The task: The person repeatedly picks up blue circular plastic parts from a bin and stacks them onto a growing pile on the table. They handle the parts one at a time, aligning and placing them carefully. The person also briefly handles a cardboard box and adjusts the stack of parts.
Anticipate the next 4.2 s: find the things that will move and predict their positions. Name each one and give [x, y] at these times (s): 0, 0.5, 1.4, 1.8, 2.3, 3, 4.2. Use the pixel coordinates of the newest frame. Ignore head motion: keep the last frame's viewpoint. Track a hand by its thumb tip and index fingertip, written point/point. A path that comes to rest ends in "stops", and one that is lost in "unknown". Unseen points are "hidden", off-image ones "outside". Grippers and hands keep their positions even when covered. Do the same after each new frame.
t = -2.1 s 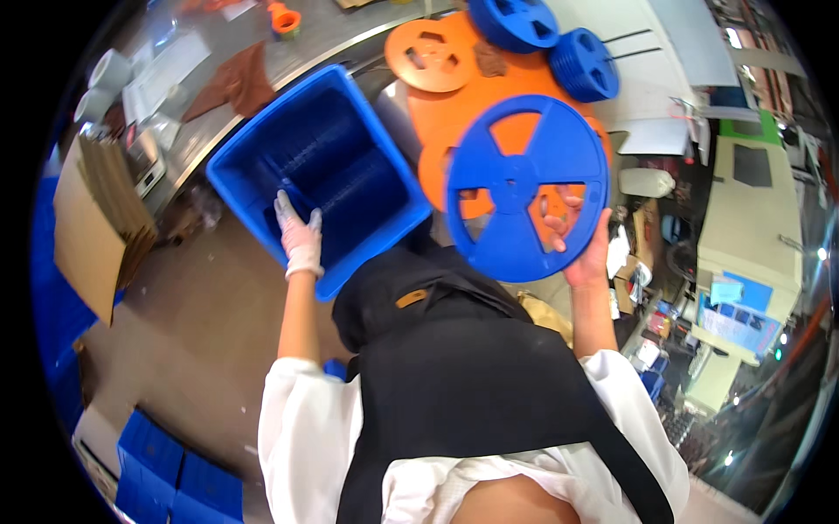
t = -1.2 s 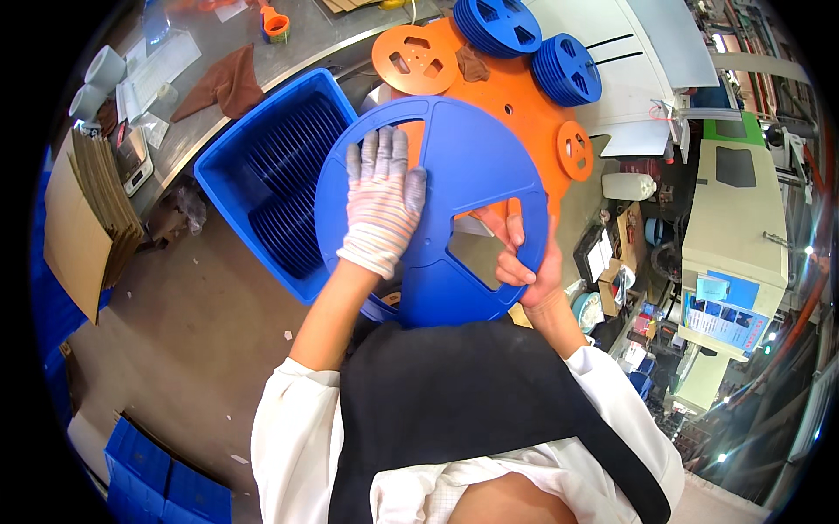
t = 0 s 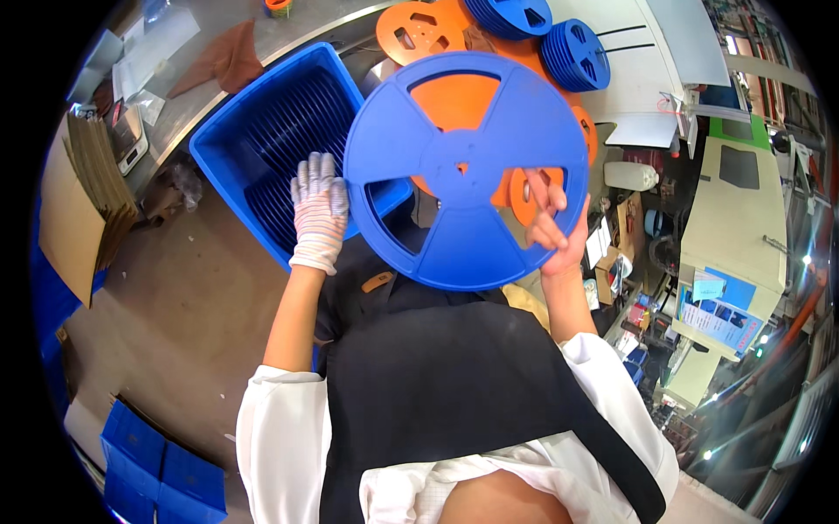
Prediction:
blue plastic reel disc: [463, 169] [452, 164] [281, 197] [249, 183] [263, 175] hidden hidden
stack of blue reel discs: [509, 13] [509, 13] [509, 13] [509, 13] [509, 13] [509, 13] outside
left hand: [342, 185]/[324, 156] [364, 221]/[371, 199] [262, 243]/[261, 236] [255, 203]/[253, 201] [270, 192]/[261, 191] [351, 272]/[342, 270] [340, 180]/[325, 173]
right hand: [588, 190]/[564, 206] [596, 149]/[538, 133] [549, 177]/[521, 171] [546, 189]/[519, 182] [549, 194]/[525, 188] [489, 47]/[486, 54] [596, 67]/[582, 68]

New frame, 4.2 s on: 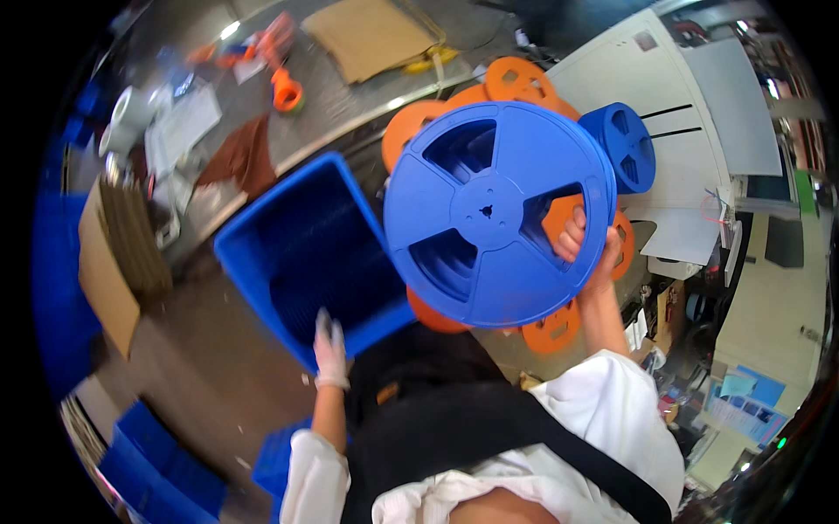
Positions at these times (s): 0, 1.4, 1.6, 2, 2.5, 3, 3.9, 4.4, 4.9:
stack of blue reel discs: [496, 212] [397, 382] [389, 369] [379, 361] [379, 376] [386, 362] [418, 355] [437, 357] [457, 365]
blue plastic reel disc: [488, 211] [371, 421] [362, 404] [350, 393] [347, 413] [352, 393] [258, 361] [262, 326] [274, 290]
left hand: [335, 322]/[324, 309] [360, 396]/[344, 366] [303, 406]/[281, 384] [321, 426]/[325, 419] [382, 438]/[356, 404] [330, 422]/[336, 411] [265, 430]/[266, 414] [272, 348]/[272, 344] [285, 315]/[282, 313]
right hand: [602, 230]/[586, 229] [504, 465]/[480, 442] [507, 445]/[481, 427] [489, 427]/[465, 414] [475, 477]/[453, 451] [491, 428]/[460, 422] [467, 403]/[438, 378] [481, 406]/[458, 390] [497, 419]/[475, 403]

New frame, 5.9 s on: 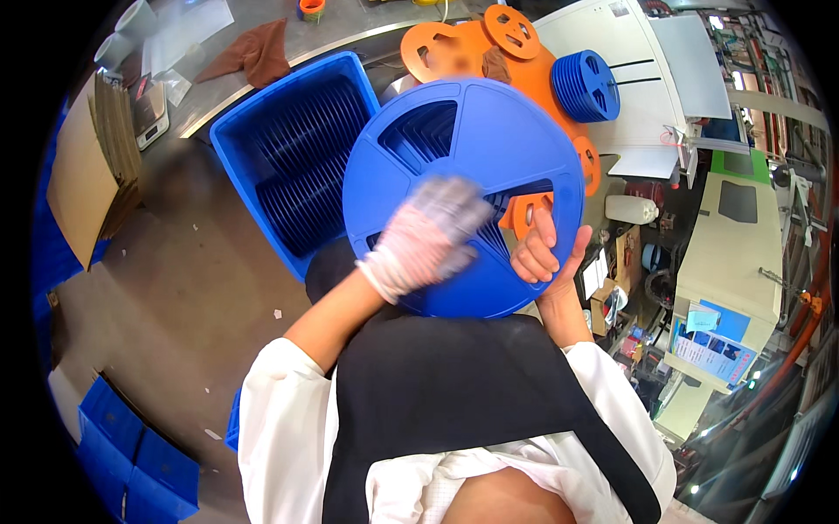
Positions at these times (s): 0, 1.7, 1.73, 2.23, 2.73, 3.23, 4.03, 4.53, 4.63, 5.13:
stack of blue reel discs: [461, 194] [489, 180] [488, 180] [482, 188] [485, 193] [485, 187] [461, 198] [495, 206] [506, 205] [484, 202]
blue plastic reel disc: [459, 191] [329, 162] [327, 162] [259, 197] [267, 183] hidden hidden hidden hidden hidden
blue plastic reel disc: hidden hidden hidden hidden hidden [474, 182] [455, 195] [385, 167] [368, 172] [296, 189]
left hand: [461, 254]/[480, 205] [295, 256]/[299, 242] [293, 257]/[297, 242] [270, 243]/[267, 237] [275, 206]/[269, 205] [306, 205]/[273, 180] [361, 253]/[376, 238] [332, 266]/[333, 248] [322, 265]/[323, 248] [285, 257]/[281, 247]
right hand: [596, 228]/[554, 242] [552, 168]/[520, 170] [552, 169]/[519, 171] [547, 180]/[520, 185] [550, 200]/[523, 201] [585, 212]/[546, 212] [600, 218]/[561, 226] [574, 196]/[527, 189] [570, 197]/[529, 190] [561, 197]/[525, 190]

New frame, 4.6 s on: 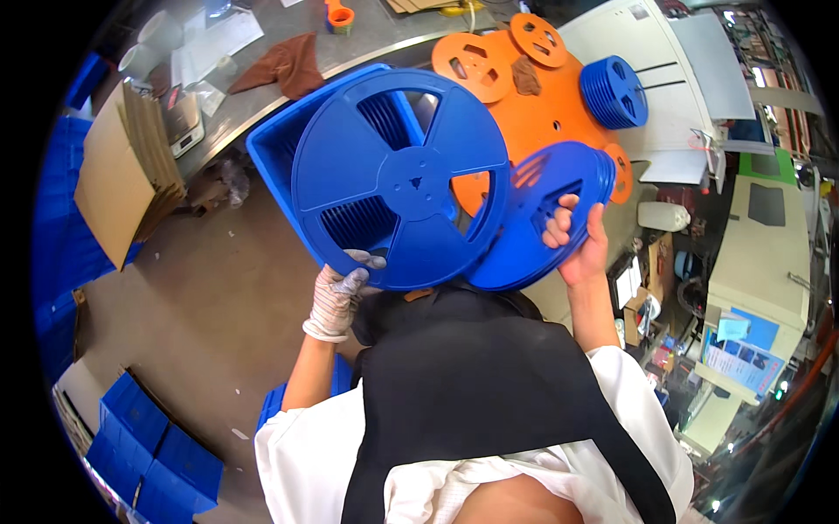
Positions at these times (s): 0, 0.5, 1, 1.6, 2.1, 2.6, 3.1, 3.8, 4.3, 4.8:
stack of blue reel discs: [543, 214] [522, 211] [526, 216] [532, 203] [505, 195] [546, 196] [531, 195] [520, 202] [523, 195] [484, 191]
blue plastic reel disc: [409, 182] [337, 198] [290, 198] hidden hidden hidden hidden hidden hidden hidden
blue plastic reel disc: hidden hidden hidden [522, 197] [500, 194] [452, 173] [383, 180] [287, 203] [298, 194] hidden
blue plastic reel disc: hidden hidden hidden hidden hidden hidden hidden hidden [514, 189] [481, 191]
left hand: [365, 271]/[366, 255] [326, 263]/[323, 253] [302, 223]/[292, 221] [329, 218]/[297, 192] [408, 255]/[430, 244] [404, 268]/[409, 251] [356, 267]/[350, 251] [301, 228]/[288, 228] [330, 236]/[307, 218] [406, 251]/[427, 241]
right hand: [603, 205]/[564, 199] [595, 205]/[560, 199] [595, 215]/[563, 210] [627, 222]/[588, 213] [640, 217]/[606, 225] [622, 180]/[570, 166] [593, 184]/[563, 179] [579, 191]/[552, 188] [608, 198]/[570, 188] [620, 196]/[586, 199]

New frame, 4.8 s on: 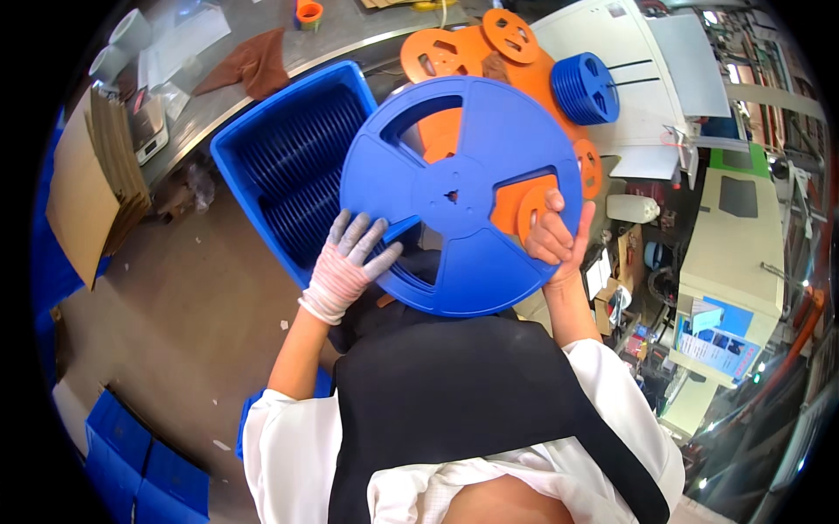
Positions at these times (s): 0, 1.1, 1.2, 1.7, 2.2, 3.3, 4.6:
blue plastic reel disc: [452, 196] [354, 184] [339, 184] [254, 232] [252, 206] hidden hidden
blue plastic reel disc: hidden [507, 198] [499, 201] [481, 207] [488, 211] [426, 202] [325, 188]
left hand: [375, 259]/[397, 249] [324, 271]/[319, 259] [317, 274]/[312, 260] [275, 263]/[266, 257] [267, 233]/[248, 229] [464, 230]/[454, 173] [297, 216]/[358, 186]
right hand: [596, 201]/[562, 205] [539, 184]/[515, 187] [544, 183]/[519, 189] [545, 186]/[514, 198] [546, 196]/[516, 205] [553, 203]/[528, 231] [498, 185]/[475, 170]

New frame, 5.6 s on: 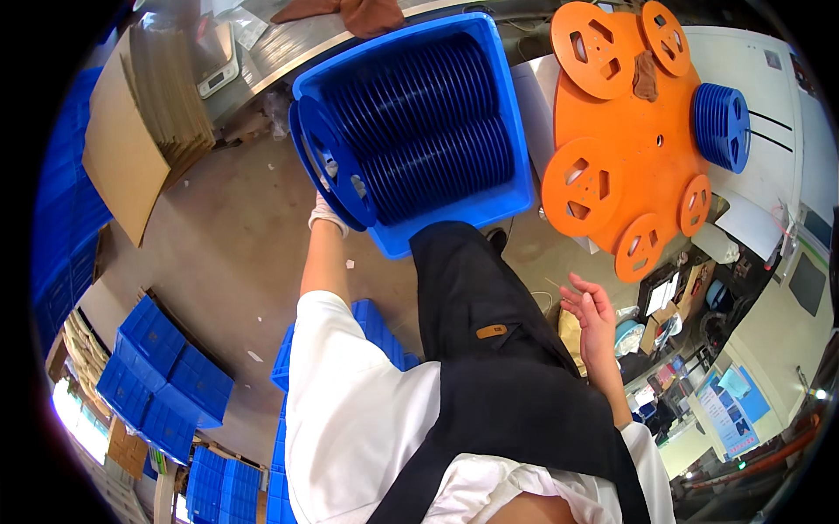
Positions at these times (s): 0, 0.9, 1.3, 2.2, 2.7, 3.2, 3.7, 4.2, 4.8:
small stack of blue reel discs: hidden hidden hidden [734, 174] [600, 282] [491, 372] [493, 281] [563, 199] [587, 208]
blue plastic reel disc: hidden hidden hidden hidden hidden hidden hidden [486, 176] [318, 218]
left hand: [333, 163]/[347, 164] [378, 259]/[387, 261] [479, 252]/[472, 248] [504, 276]/[497, 266] [435, 354]/[403, 337] [482, 390]/[453, 387] [395, 324]/[356, 312] [515, 234]/[447, 182] [271, 265]/[354, 233]
right hand: [584, 294]/[574, 283] [579, 278]/[573, 270] [672, 190]/[675, 187] [722, 203]/[722, 198] [681, 290]/[662, 297] [595, 350]/[567, 365] [627, 257]/[593, 278] [634, 291]/[587, 252] [662, 301]/[636, 263]

